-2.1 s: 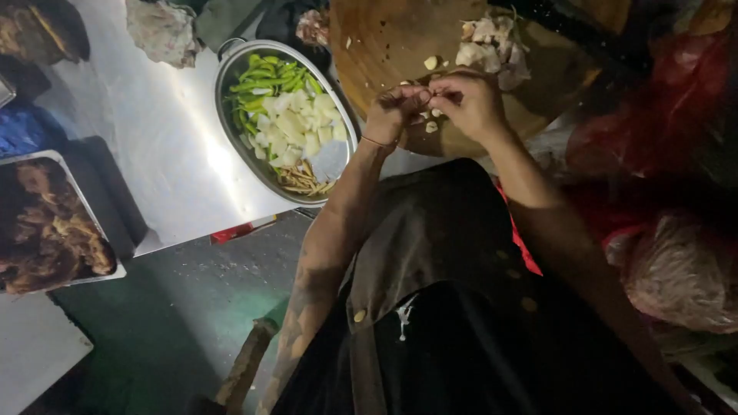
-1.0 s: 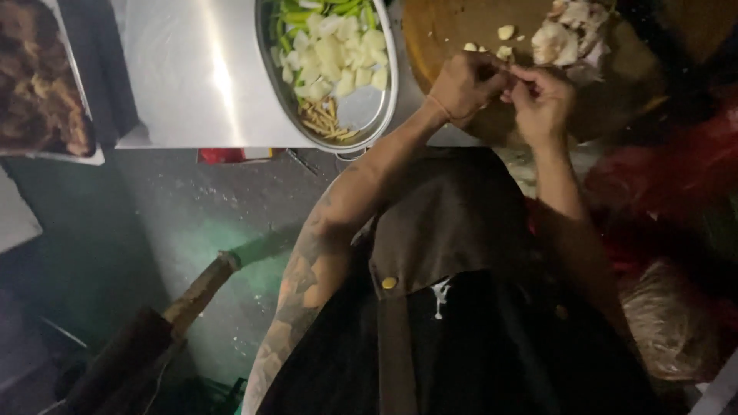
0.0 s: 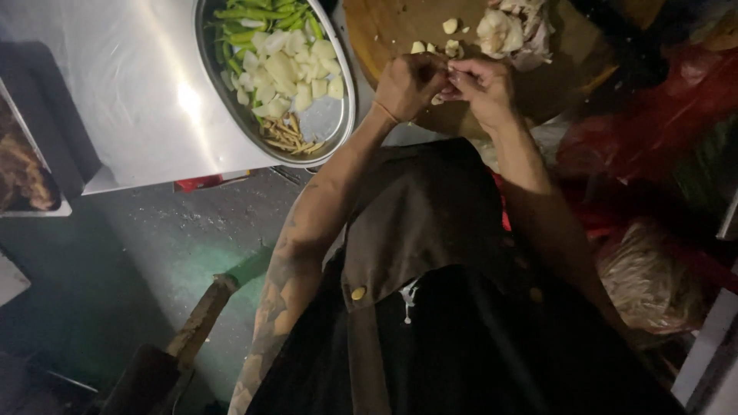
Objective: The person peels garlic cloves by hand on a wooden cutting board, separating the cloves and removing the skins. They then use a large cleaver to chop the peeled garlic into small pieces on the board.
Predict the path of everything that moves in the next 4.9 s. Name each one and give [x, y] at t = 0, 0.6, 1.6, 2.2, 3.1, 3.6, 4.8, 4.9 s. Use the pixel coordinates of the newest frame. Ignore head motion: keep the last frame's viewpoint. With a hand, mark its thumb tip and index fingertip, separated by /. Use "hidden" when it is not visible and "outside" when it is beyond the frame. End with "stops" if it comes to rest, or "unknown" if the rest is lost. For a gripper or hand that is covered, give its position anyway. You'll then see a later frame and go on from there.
garlic bulb: [499, 33] [499, 33] [506, 18] outside [448, 44] [442, 39] [429, 27] [432, 32]
left hand: [442, 73]/[449, 72] [441, 70]/[438, 74] [476, 35]/[471, 32] [473, 15]/outside [449, 55]/[450, 38] [441, 38]/[435, 45] [429, 34]/[422, 47] [431, 39]/[426, 48]
right hand: [450, 76]/[447, 66] [457, 69]/[455, 67] [426, 89]/[438, 76] [422, 71]/[421, 55] [451, 54]/[456, 31] [446, 47]/[448, 41] [446, 50]/[447, 34] [441, 55]/[441, 41]

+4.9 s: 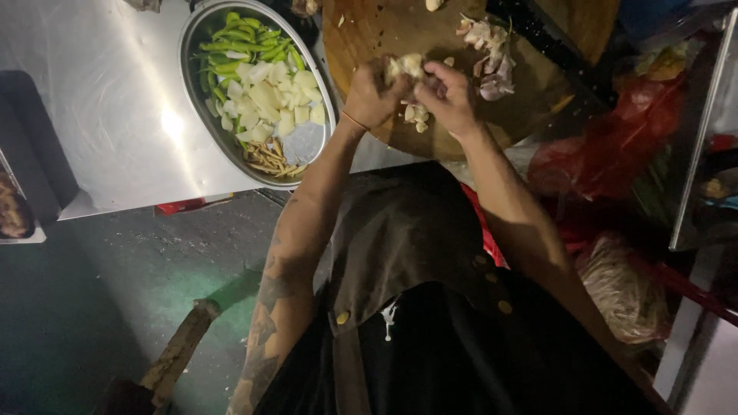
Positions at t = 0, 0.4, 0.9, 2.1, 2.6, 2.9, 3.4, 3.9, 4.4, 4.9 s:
garlic bulb: [405, 68] [403, 73] [406, 75] [397, 81] [387, 94] [373, 68] [386, 90] [407, 85] stops
left hand: [405, 74]/[401, 81] [398, 75]/[391, 85] [416, 92]/[410, 78] [416, 84]/[414, 93] [400, 98]/[391, 94] [377, 69]/[372, 61] [375, 86]/[387, 77] [415, 85]/[420, 69] [418, 86]/[420, 76] [422, 90]/[421, 86]
right hand: [415, 86]/[415, 74] [426, 81]/[421, 75] [438, 84]/[432, 77] [417, 91]/[422, 80] [418, 105]/[419, 95] [450, 83]/[443, 59] [426, 76]/[420, 68] [430, 77]/[429, 74] [434, 81]/[436, 73] [433, 81]/[434, 77]

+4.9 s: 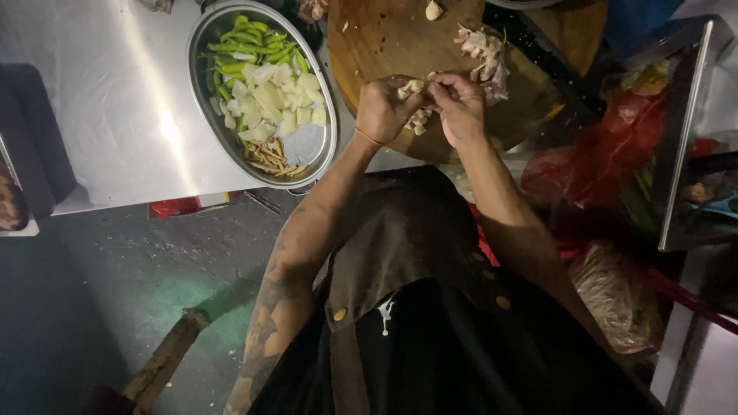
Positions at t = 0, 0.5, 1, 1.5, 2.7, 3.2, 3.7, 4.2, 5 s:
garlic bulb: [411, 90] [407, 84] [400, 86] [402, 106] hidden hidden [400, 76] [396, 78] [329, 16]
left hand: [421, 92]/[421, 88] [421, 86]/[418, 97] [408, 89]/[411, 100] [414, 110]/[413, 107] [372, 58]/[372, 67] [421, 68]/[416, 70] [425, 76]/[423, 79] [418, 84]/[416, 85] [340, 19]/[340, 14]
right hand: [432, 86]/[432, 82] [425, 95]/[430, 81] [428, 93]/[430, 83] [418, 110]/[417, 103] [436, 76]/[433, 72] [442, 95]/[442, 78] [422, 90]/[425, 72] [418, 89]/[421, 82] [424, 88]/[436, 69]

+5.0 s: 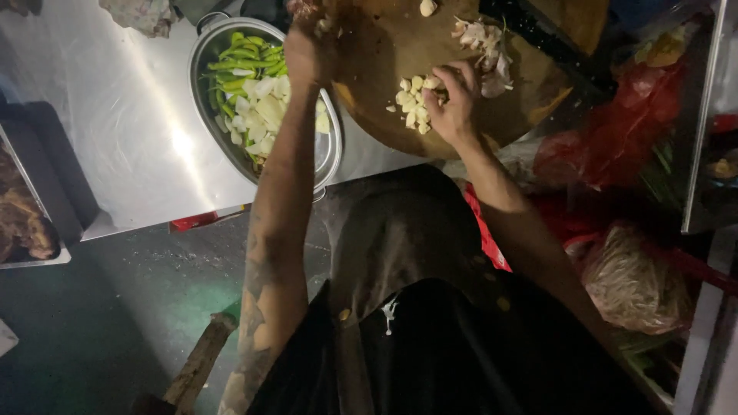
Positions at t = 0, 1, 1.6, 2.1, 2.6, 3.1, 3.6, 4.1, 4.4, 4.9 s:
garlic bulb: [323, 25] [397, 93] [398, 86] [402, 91] [409, 90] [404, 91] [399, 97] [396, 102] [401, 103] [406, 97]
left hand: [334, 27]/[334, 23] [398, 95]/[396, 88] [402, 93]/[396, 81] [407, 95]/[400, 86] [413, 96]/[405, 85] [407, 95]/[397, 85] [417, 97]/[410, 89] [405, 88]/[408, 87] [408, 88]/[406, 87] [403, 103]/[402, 79]
right hand: [424, 89]/[434, 68] [411, 90]/[410, 79] [411, 92]/[415, 83] [418, 90]/[423, 86] [426, 86]/[429, 86] [419, 89]/[419, 86] [415, 96]/[414, 85] [417, 87]/[416, 81] [409, 98]/[414, 82] [425, 92]/[426, 84]

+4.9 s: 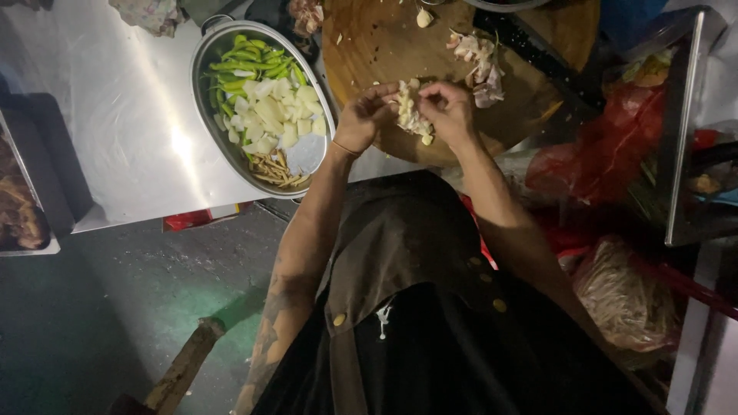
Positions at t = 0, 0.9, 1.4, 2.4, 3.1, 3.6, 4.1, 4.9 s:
garlic bulb: [402, 101] [398, 102] [398, 102] [407, 99] [408, 103] [402, 100] [399, 94] [386, 78]
left hand: [398, 107]/[398, 84] [408, 112]/[405, 93] [404, 103]/[403, 93] [418, 101]/[411, 97] [409, 104]/[407, 101] [401, 104]/[400, 101] [388, 89]/[392, 88] [390, 86]/[381, 91]
right hand: [421, 98]/[422, 91] [415, 92]/[415, 89] [408, 95]/[411, 89] [419, 99]/[416, 84] [418, 100]/[413, 89] [416, 99]/[412, 86] [404, 109]/[409, 80] [409, 117]/[408, 104]

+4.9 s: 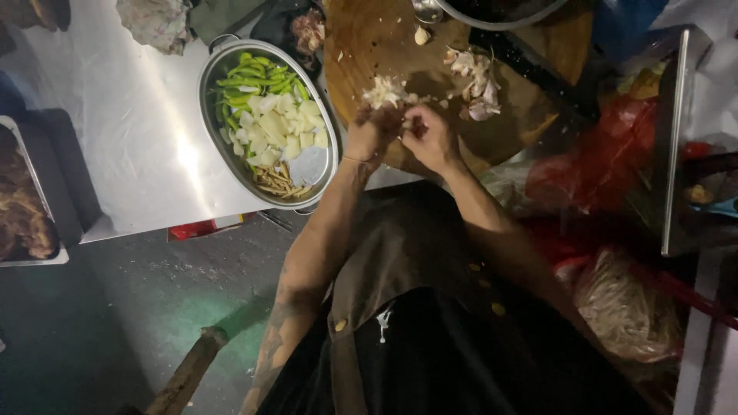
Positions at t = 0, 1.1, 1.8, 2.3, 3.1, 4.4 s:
garlic bulb: [384, 93] [285, 40] stops
plump garlic clove: [422, 36] hidden [428, 119] [416, 127] hidden hidden
left hand: [387, 101]/[379, 106] [410, 53]/[407, 67] [421, 121]/[420, 111] [408, 122]/[403, 117] [334, 52]/[330, 53] [401, 105]/[402, 106]
right hand: [406, 131]/[405, 118] [433, 121]/[444, 99] [420, 128]/[427, 107] [419, 124]/[419, 113] [430, 120]/[424, 106] [430, 125]/[434, 108]

